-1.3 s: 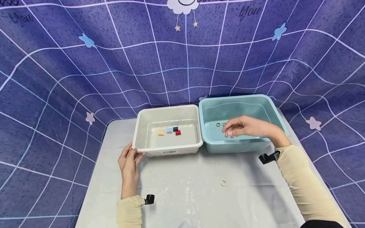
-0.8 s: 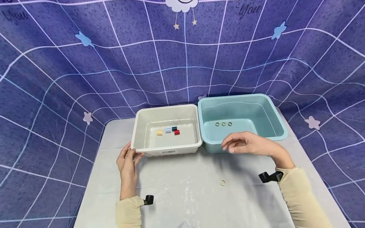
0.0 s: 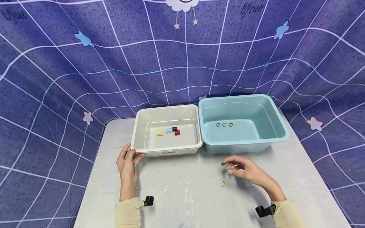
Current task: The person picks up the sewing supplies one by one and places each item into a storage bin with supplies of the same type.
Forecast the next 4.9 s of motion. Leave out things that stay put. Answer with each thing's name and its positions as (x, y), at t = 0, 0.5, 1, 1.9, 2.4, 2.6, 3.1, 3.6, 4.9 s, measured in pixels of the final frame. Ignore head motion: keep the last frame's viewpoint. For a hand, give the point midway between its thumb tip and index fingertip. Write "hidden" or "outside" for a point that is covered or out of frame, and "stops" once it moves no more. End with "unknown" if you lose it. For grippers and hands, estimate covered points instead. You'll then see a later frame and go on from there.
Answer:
gold ring thimble: (223, 184) (223, 184) (223, 184) (223, 184) (224, 184) (223, 184) (229, 173) (236, 158) (234, 115)
right hand: (222, 167) (222, 172) (219, 179) (221, 183) (219, 184) (219, 185) (224, 174) (233, 160) (230, 116)

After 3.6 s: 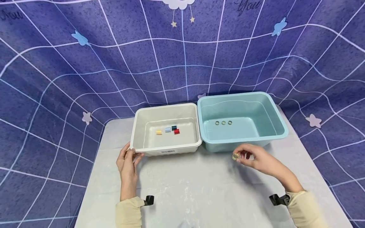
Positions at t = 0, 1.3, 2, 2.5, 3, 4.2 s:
gold ring thimble: (235, 156) (232, 113) (233, 109) (233, 114) (236, 120) hidden
right hand: (232, 159) (229, 114) (230, 110) (232, 115) (232, 121) (233, 124)

